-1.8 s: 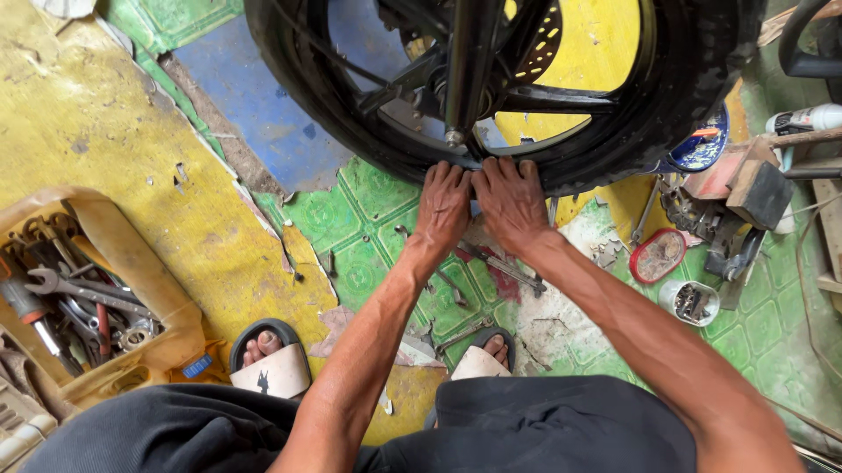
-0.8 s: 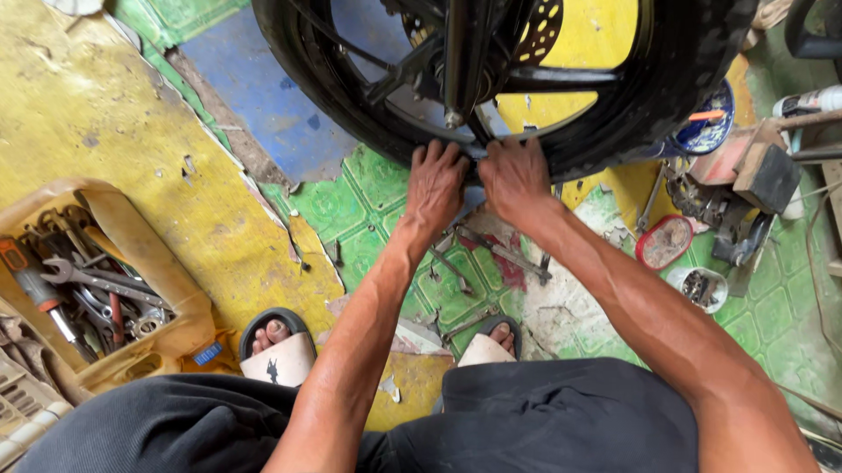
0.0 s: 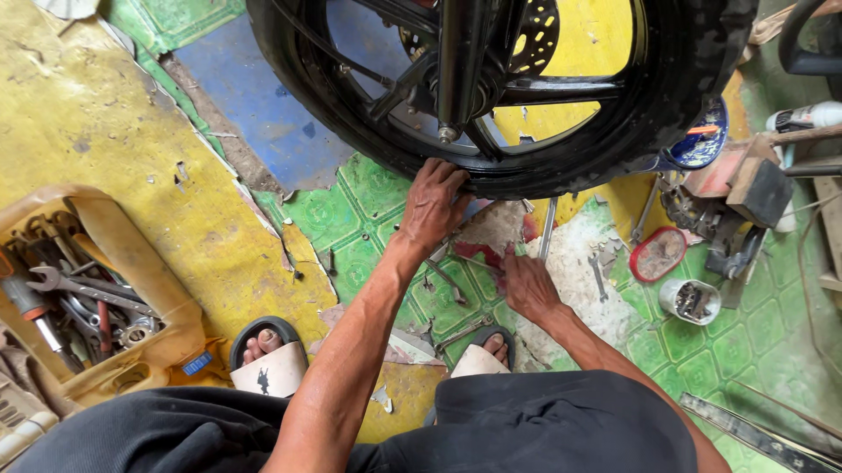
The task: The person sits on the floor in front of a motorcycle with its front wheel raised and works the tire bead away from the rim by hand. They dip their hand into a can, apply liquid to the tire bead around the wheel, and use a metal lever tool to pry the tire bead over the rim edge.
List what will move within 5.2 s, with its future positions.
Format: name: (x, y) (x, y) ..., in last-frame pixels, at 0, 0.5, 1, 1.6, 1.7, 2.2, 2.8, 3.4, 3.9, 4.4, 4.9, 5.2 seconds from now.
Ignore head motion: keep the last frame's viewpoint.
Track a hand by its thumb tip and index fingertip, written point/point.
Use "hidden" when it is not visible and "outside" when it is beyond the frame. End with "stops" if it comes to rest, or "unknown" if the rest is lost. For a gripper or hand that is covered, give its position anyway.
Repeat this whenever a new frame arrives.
black motorcycle front wheel with tire: (493, 59) (503, 60) (508, 52) (516, 53) (515, 53) (519, 58) (504, 56) (472, 45) (466, 32) (474, 36) (469, 32) (468, 30)
flat metal tire lever: (489, 267) (547, 181) (536, 190) (524, 199) (481, 182) (454, 235) (466, 214) (484, 206) (511, 242) (536, 252) stops
left hand: (467, 199)/(466, 177) (458, 196)/(455, 180) (455, 191)/(454, 176) (375, 136)/(324, 122) (358, 116)/(309, 81) (350, 95)/(331, 74) (335, 92)/(324, 74) (317, 87)/(309, 72) (316, 76)/(315, 65) (295, 45)/(274, 22) (317, 96)/(298, 81) (295, 32)/outside
right hand: (509, 276)/(506, 260) (576, 207)/(572, 192) (514, 176)/(516, 174) (511, 221)/(507, 212) (503, 210)/(503, 203) (459, 224)/(455, 233) (469, 226)/(478, 207) (479, 215)/(481, 199) (508, 246)/(500, 234) (549, 165)/(577, 132) (599, 124)/(656, 76) (589, 123)/(644, 73)

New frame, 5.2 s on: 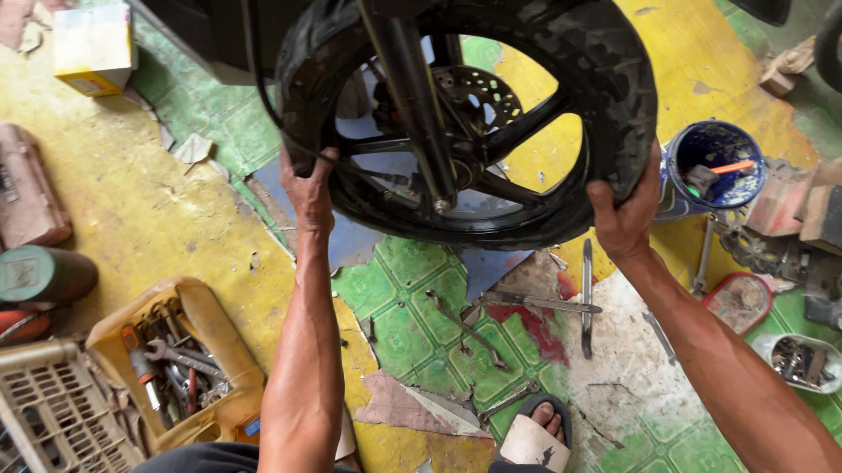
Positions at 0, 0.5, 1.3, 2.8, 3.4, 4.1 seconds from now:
black motorcycle front wheel with tire: (467, 121) (461, 119) (475, 126) (480, 128) (487, 127) (491, 126)
left hand: (332, 147)/(300, 120) (320, 150)/(310, 137) (424, 230)/(399, 210) (430, 251)/(429, 238) (441, 255)/(440, 248) (410, 250)/(422, 225)
right hand: (589, 180)/(639, 127) (570, 189)/(626, 151) (561, 256)/(592, 224) (505, 271)/(500, 243) (496, 264)/(498, 260) (482, 261)/(476, 250)

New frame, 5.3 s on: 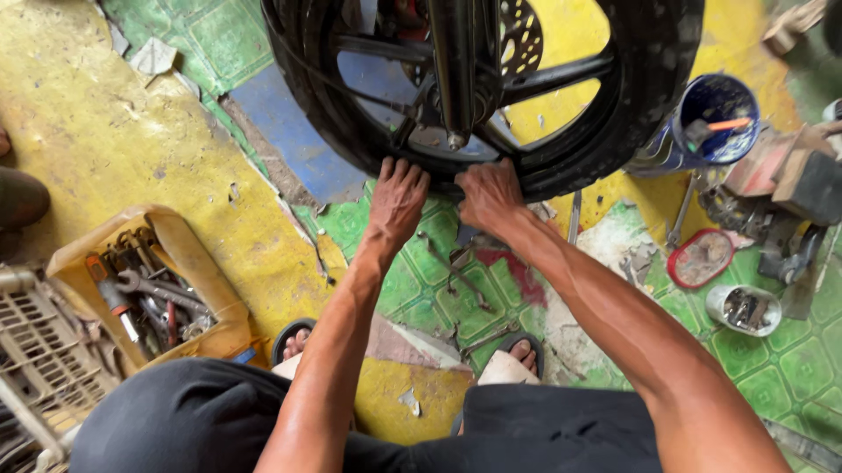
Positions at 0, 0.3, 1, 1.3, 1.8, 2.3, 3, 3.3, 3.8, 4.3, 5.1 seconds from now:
black motorcycle front wheel with tire: (480, 63) (481, 62) (443, 60) (434, 65) (448, 66) (490, 65) (533, 65) (540, 64) (541, 70) (521, 74) (478, 72)
flat metal tire lever: (487, 243) (487, 243) (728, 209) (772, 132) (685, 141) (546, 156) (462, 190) (441, 198) (409, 212) (466, 225) (493, 219)
left hand: (412, 191)/(422, 175) (416, 195)/(426, 174) (400, 197)/(413, 174) (412, 197)/(418, 179) (428, 203)/(434, 184) (431, 192)/(417, 171) (392, 125)/(359, 103) (397, 127)/(364, 104) (398, 129)/(369, 106) (414, 148)/(401, 140) (456, 203)/(445, 145)
right hand: (468, 196)/(461, 187) (533, 259)/(521, 236) (695, 219)/(690, 211) (768, 153)/(762, 147) (726, 139)/(719, 139) (605, 230)/(587, 199) (506, 194)/(510, 192) (486, 239)/(494, 226) (427, 241)/(423, 247) (473, 249)/(480, 239) (497, 245)/(501, 227)

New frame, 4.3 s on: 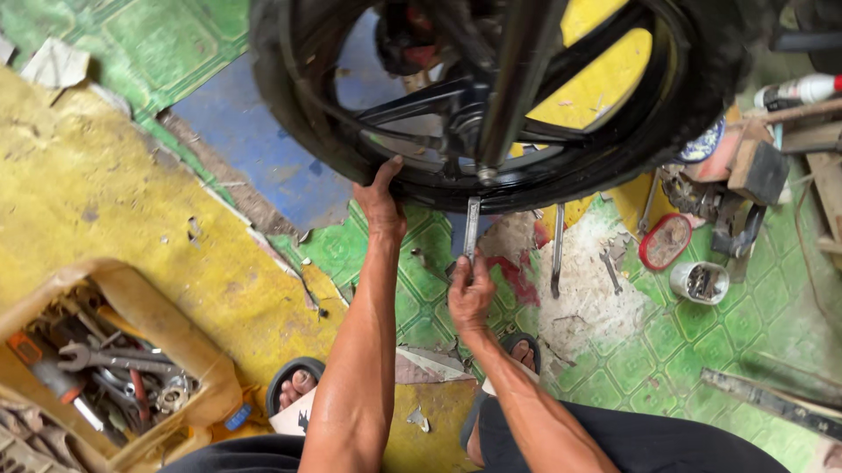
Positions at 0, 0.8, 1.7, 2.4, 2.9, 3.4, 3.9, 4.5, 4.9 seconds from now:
black motorcycle front wheel with tire: (500, 72) (457, 72) (460, 79) (471, 71) (499, 82) (512, 88) (513, 103) stops
flat metal tire lever: (470, 243) (485, 231) (517, 243) (536, 281) stops
left hand: (395, 158)/(376, 147) (442, 212)/(426, 152) (444, 206)/(434, 159) (509, 214)/(493, 177) (499, 218)/(495, 186) (525, 218)/(517, 189) (524, 217)/(519, 200) (539, 243)/(525, 208) (461, 197)/(449, 178)
right hand: (461, 255)/(466, 243) (484, 247)/(485, 229) (539, 245)/(527, 227) (555, 202)/(543, 175) (544, 210)/(541, 196) (541, 218)/(538, 197) (543, 223)/(543, 200) (549, 209)/(551, 197) (545, 228)/(537, 212)

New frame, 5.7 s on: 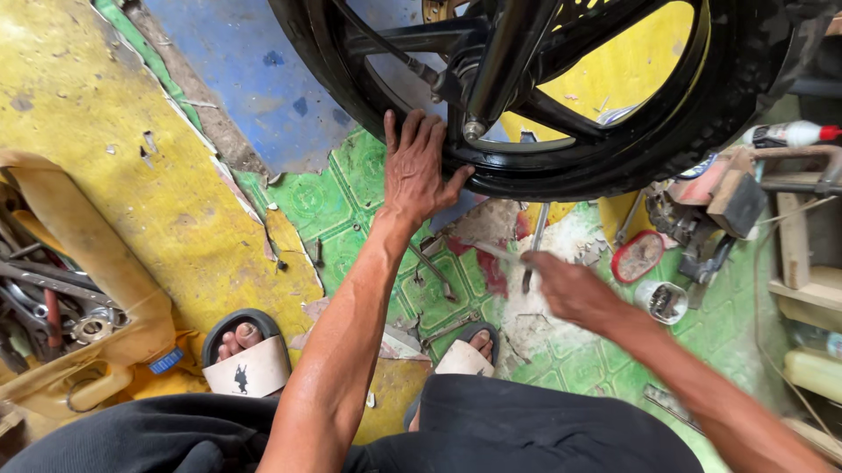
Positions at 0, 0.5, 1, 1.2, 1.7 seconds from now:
flat metal tire lever: (510, 258) (563, 182) (542, 191) (548, 204) (489, 234)
left hand: (470, 173)/(443, 122) (476, 172)/(449, 123) (486, 173)/(446, 125) (475, 173)/(435, 122) (452, 167)/(419, 116)
right hand: (541, 276)/(522, 260) (607, 192)/(595, 171) (580, 233)/(580, 197) (566, 226)/(567, 198) (493, 236)/(507, 214)

